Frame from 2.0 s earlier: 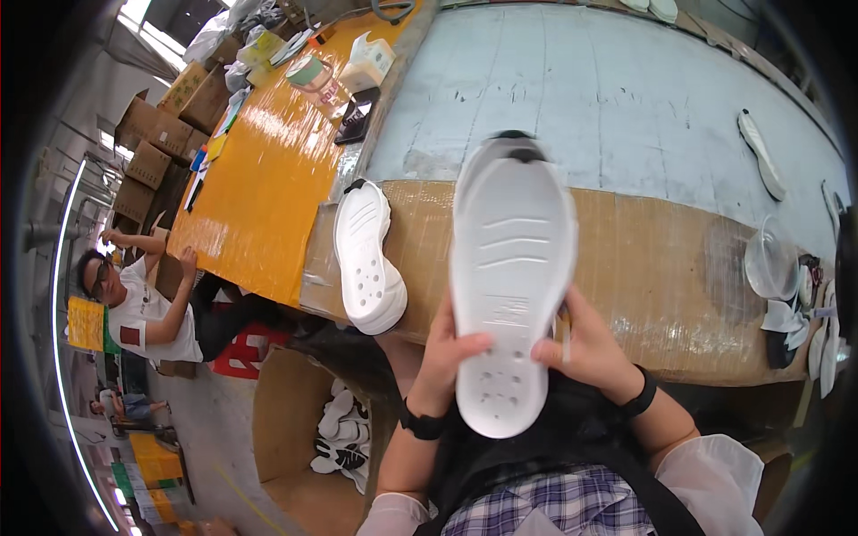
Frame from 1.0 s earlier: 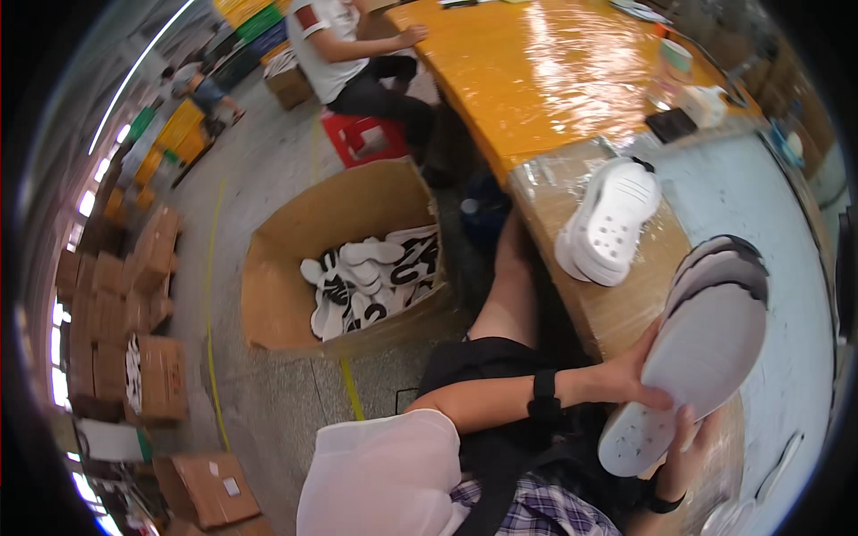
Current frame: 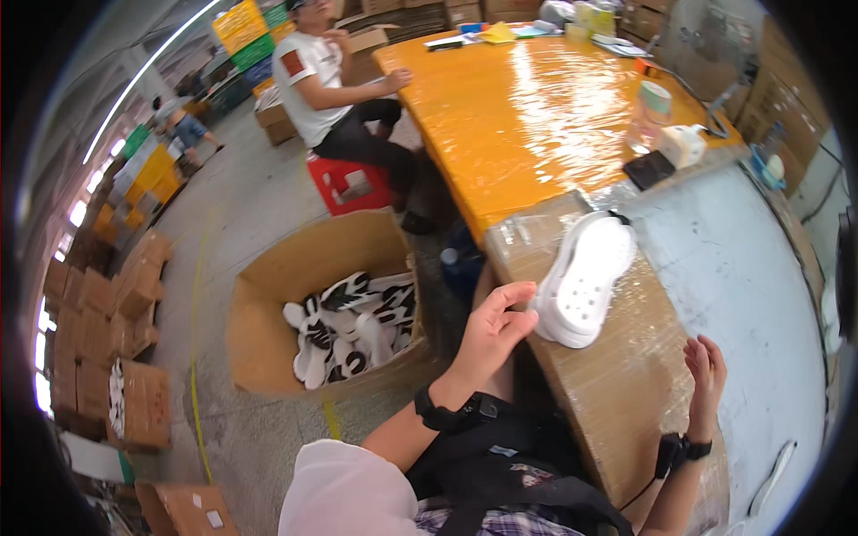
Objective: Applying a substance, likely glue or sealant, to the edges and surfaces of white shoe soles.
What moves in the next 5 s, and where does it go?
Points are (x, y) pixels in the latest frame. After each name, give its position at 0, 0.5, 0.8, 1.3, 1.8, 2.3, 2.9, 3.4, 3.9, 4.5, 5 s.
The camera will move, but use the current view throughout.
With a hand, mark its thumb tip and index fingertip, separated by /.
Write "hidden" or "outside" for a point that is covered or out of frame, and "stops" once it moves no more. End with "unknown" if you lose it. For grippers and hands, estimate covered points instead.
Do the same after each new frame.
small stack of white shoe soles: (586, 279) (591, 278) (588, 277) (565, 220) (584, 206) stops
left hand: (528, 315)/(527, 285) (574, 351)/(553, 293) (554, 341)/(550, 299) (547, 283)/(531, 244) (544, 262)/(544, 216) (536, 222)/(541, 197) (513, 233)/(519, 217) (542, 212)/(548, 199) (532, 228)/(519, 203) (483, 226)/(470, 223) (512, 247)/(490, 226)

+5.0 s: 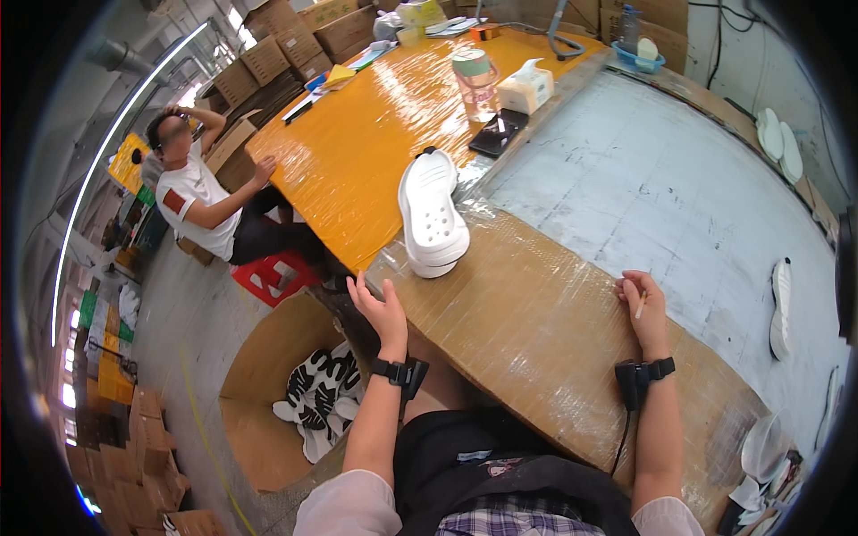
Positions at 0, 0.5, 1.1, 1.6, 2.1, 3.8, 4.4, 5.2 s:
white shoe sole with black tread: (780, 308) (780, 308) (780, 308) (780, 308) (775, 300) (526, 347) (511, 363) (282, 400)
thin glue applicator pen: (641, 304) (630, 309) (614, 302) (648, 289) (775, 357) (596, 428) (602, 436) (610, 420)
left hand: (385, 283)/(360, 274) (432, 269)/(409, 242) (539, 246)/(542, 242) (532, 259)/(538, 257) (525, 256)/(532, 251) (513, 326)/(533, 308) (485, 339)/(518, 324) (288, 326)/(303, 304)
right hand: (625, 281)/(621, 275) (618, 286)/(615, 279) (611, 280)/(609, 273) (659, 273)/(658, 268) (771, 321)/(774, 336) (537, 468)/(596, 360) (560, 432)/(565, 385) (583, 393)/(570, 380)

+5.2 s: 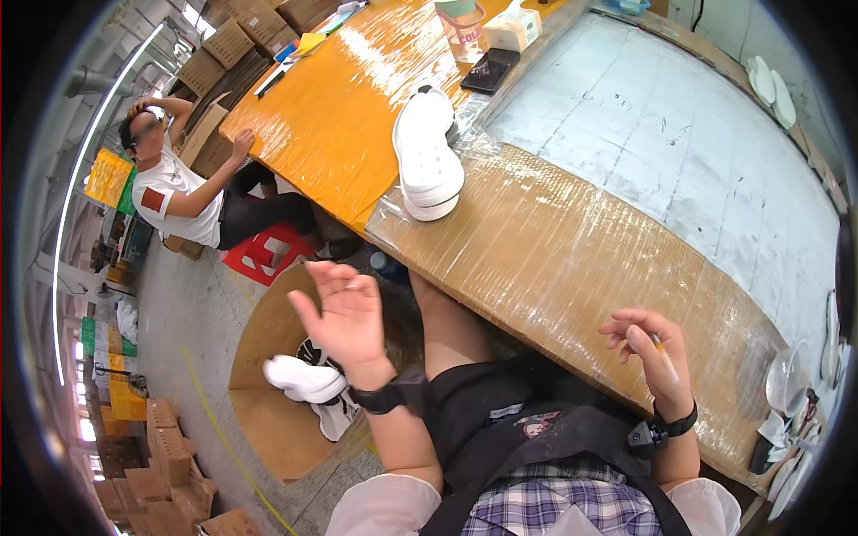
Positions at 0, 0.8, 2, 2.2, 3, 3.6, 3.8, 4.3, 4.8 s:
thin glue applicator pen: (662, 354) (638, 250) (619, 243) stops
left hand: (299, 292)/(314, 264) (528, 260)/(521, 239) (535, 264)/(528, 252) stops
right hand: (633, 327)/(616, 315) (630, 224)/(627, 219) (617, 224)/(616, 219) stops

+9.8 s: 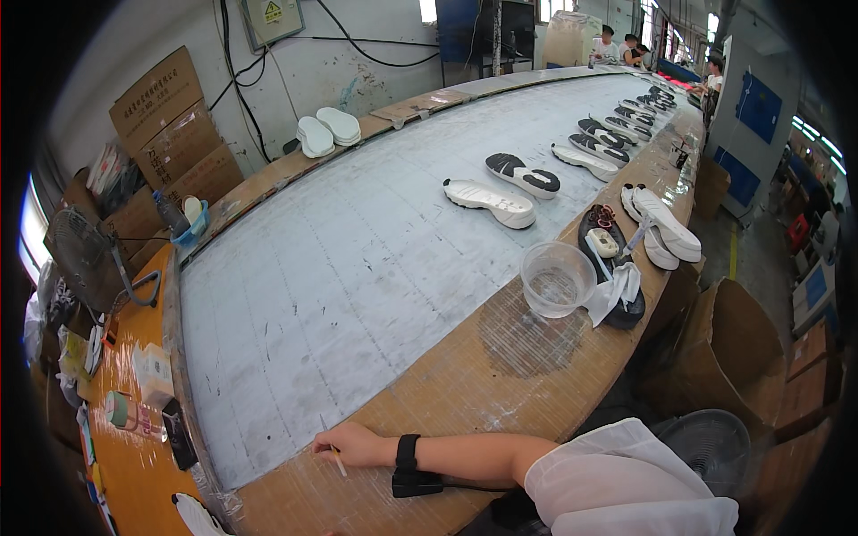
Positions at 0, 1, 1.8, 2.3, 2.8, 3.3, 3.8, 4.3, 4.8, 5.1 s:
thin glue applicator pen: (338, 460) (331, 488) (335, 513) (335, 514) (336, 515) (337, 513) (337, 510) (339, 511) (350, 512) (354, 513)
left hand: outside (316, 535)/(323, 535) (326, 527)/(326, 530) stops
right hand: (323, 456)/(319, 449) (317, 501)/(311, 495) (327, 526)/(319, 521) (328, 527)/(319, 521) (328, 526)/(322, 523) (329, 525)/(323, 521) (330, 522)/(322, 519) (336, 524)/(329, 522) (349, 525)/(342, 523) (353, 525)/(346, 524)

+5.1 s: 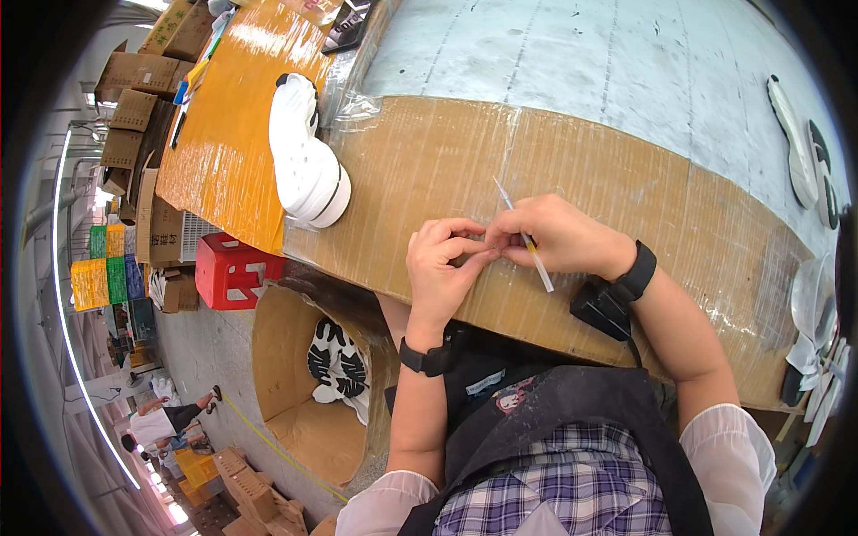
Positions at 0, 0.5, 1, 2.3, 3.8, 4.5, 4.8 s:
thin glue applicator pen: (530, 243) (534, 247) (538, 242) (573, 301) (592, 391) (612, 393) (629, 400)
left hand: (491, 254)/(486, 246) (500, 259)/(495, 252) (502, 261)/(496, 252) (493, 321)/(492, 315) (529, 409)/(531, 397) (525, 445)/(528, 431) (516, 451)/(518, 436)
right hand: (509, 253)/(502, 245) (520, 261)/(514, 252) (518, 259)/(512, 249) (523, 332)/(512, 316) (553, 409)/(548, 416) (552, 429)/(547, 430) (557, 439)/(545, 437)

